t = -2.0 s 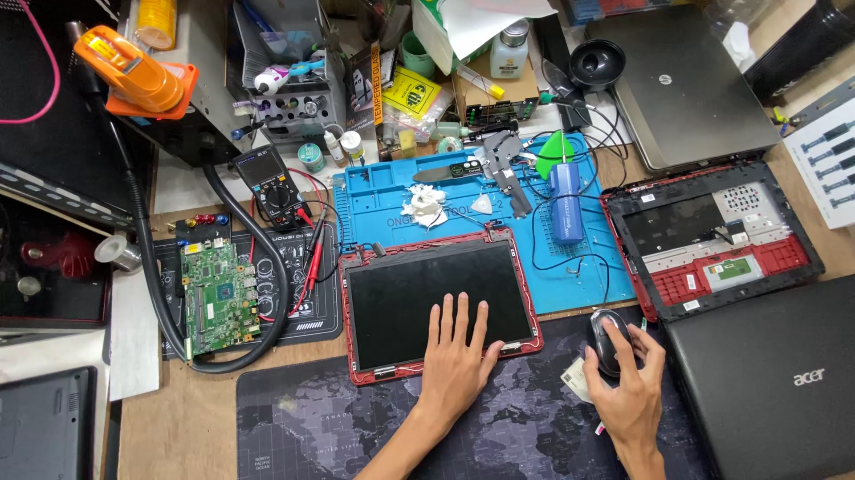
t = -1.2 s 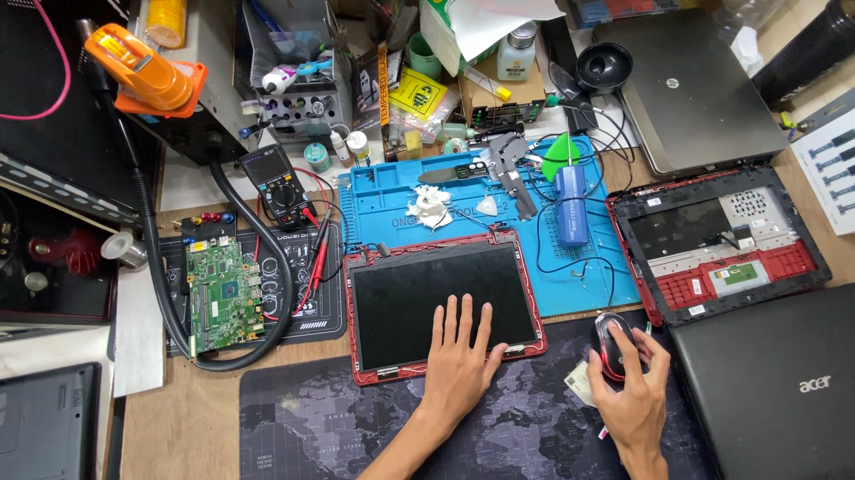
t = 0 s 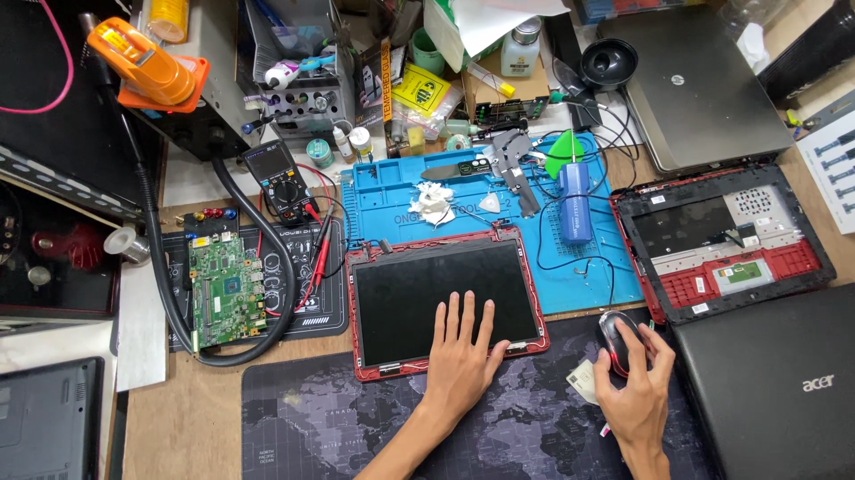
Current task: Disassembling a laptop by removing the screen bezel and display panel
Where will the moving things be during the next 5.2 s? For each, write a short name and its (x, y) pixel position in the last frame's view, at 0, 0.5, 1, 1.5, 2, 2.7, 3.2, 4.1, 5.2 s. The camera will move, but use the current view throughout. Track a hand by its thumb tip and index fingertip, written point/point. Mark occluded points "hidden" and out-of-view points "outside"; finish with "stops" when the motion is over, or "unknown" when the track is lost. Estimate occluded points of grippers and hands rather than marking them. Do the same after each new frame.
left hand: (508, 342)/(492, 301) (453, 323)/(445, 297) (358, 268)/(358, 257) (365, 267)/(367, 256) (367, 267)/(368, 252) stops
right hand: (605, 356)/(618, 325) (592, 330)/(607, 306) (447, 269)/(440, 254) (378, 241)/(382, 236) (376, 233)/(378, 231) (382, 239)/(374, 237) (383, 237)/(376, 238) (384, 238)/(377, 238) (381, 233)/(379, 224)

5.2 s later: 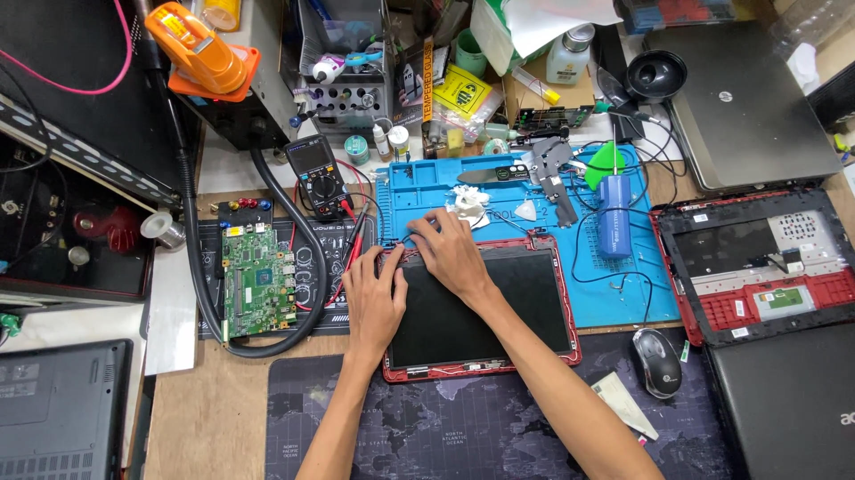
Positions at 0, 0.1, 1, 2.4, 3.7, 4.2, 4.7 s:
left hand: (398, 271)/(401, 250) (398, 271)/(401, 249) (397, 271)/(401, 247) (395, 273)/(402, 256) (402, 282)/(405, 261) (504, 307)/(510, 285) (531, 302)/(542, 287)
right hand: (414, 236)/(412, 227) (414, 234)/(415, 224) (420, 229)/(414, 227) (414, 235)/(412, 232) (442, 263)/(436, 249) (538, 291)/(531, 279) (674, 286)/(689, 277)

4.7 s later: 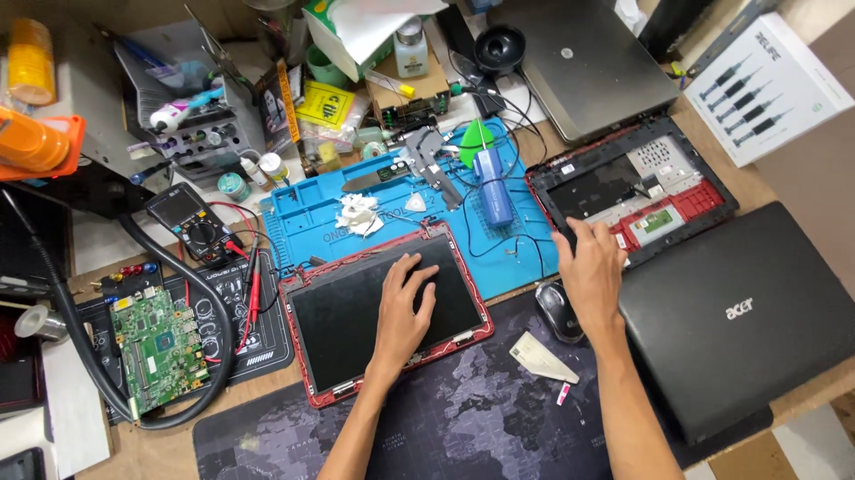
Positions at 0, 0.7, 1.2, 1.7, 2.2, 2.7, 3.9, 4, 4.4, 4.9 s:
black Acer screen bezel: (632, 191) (646, 158) (433, 195) (364, 297) (376, 278) (376, 314) (389, 328) (388, 324) (385, 314) (385, 327)
left hand: (430, 287)/(438, 270) (425, 288)/(434, 274) (367, 265)/(368, 241) (264, 256)/(219, 221) (239, 314)/(244, 297) (282, 339)/(254, 314) (296, 342)/(285, 320) (296, 339)/(285, 317) (292, 327)/(282, 305) (297, 342)/(290, 318)
right hand: (555, 235)/(567, 223) (539, 238)/(547, 224) (465, 330)/(446, 308) (478, 358)/(456, 346) (506, 265)/(496, 248) (454, 279)/(464, 255) (461, 286)/(466, 265) (460, 281)/(465, 261) (458, 274)/(464, 254) (433, 275)/(439, 245)

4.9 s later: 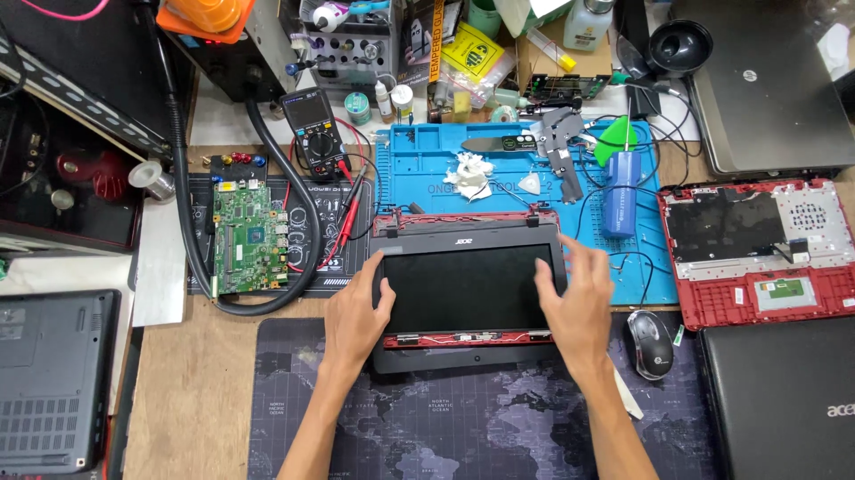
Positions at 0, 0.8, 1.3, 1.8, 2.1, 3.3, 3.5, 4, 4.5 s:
left hand: (383, 283)/(382, 257) (404, 236)/(396, 217) stops
right hand: (541, 266)/(559, 237) (409, 210)/(410, 203) (409, 209)/(406, 200) (413, 208)/(406, 202) (412, 210)/(406, 203) (418, 212)/(411, 204) (420, 209)/(414, 204) (413, 215)/(413, 204) (415, 216)/(415, 207)

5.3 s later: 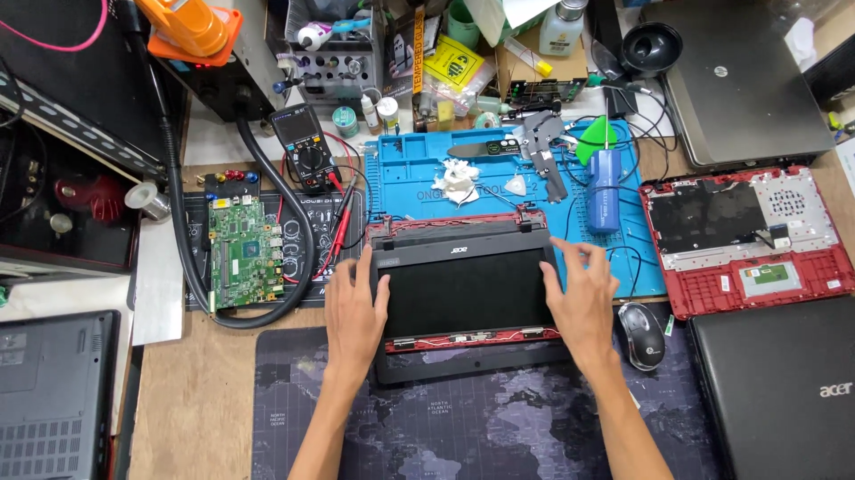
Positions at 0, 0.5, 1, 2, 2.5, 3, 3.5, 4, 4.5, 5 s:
black Acer screen bezel: (466, 309) (468, 307) (469, 309) (468, 304) (473, 301) (463, 307) (468, 297) (466, 287) stops
left hand: (386, 278)/(369, 250) (381, 286)/(377, 256) (378, 284)/(376, 256) (376, 284)/(378, 260) (374, 286)/(377, 262) (371, 282)/(373, 261) (379, 268)/(382, 247) (378, 261)/(381, 241) (375, 256)/(378, 234) (375, 256)/(378, 234)
right hand: (543, 267)/(550, 243) (541, 271)/(545, 250) (570, 262)/(579, 247) (551, 270)/(557, 248) (556, 268)/(567, 244) (545, 273)/(546, 250) (550, 261)/(546, 239) (549, 250)/(544, 230) stops

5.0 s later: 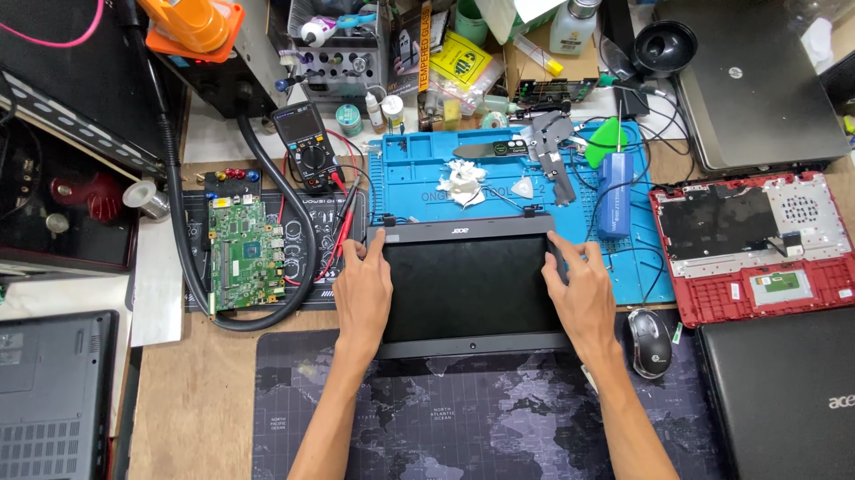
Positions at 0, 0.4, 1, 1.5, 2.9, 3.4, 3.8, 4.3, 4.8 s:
black Acer screen bezel: (468, 285) (469, 283) (465, 285) (462, 285) (456, 242) (468, 255) (471, 260) (449, 263) (448, 258)
red laptop lid with display panel: (468, 283) (468, 283) (465, 283) (462, 283) (455, 235) (466, 248) (469, 253) (447, 256) (446, 252)
left hand: (379, 258)/(382, 236) (380, 258)/(385, 236) (393, 230)/(373, 221) (397, 222)/(389, 217) (354, 223)/(347, 208) (347, 248)/(347, 237) (375, 257)/(353, 243) (524, 263)/(543, 251) (518, 255)/(543, 251)
right hand: (550, 258)/(550, 236) (551, 257)/(547, 237) (539, 251)/(544, 235) (538, 252)/(544, 236) (560, 243)/(564, 230) (559, 260)/(582, 240) (562, 255)/(576, 248) (566, 254)/(572, 253) (568, 256)/(572, 245)

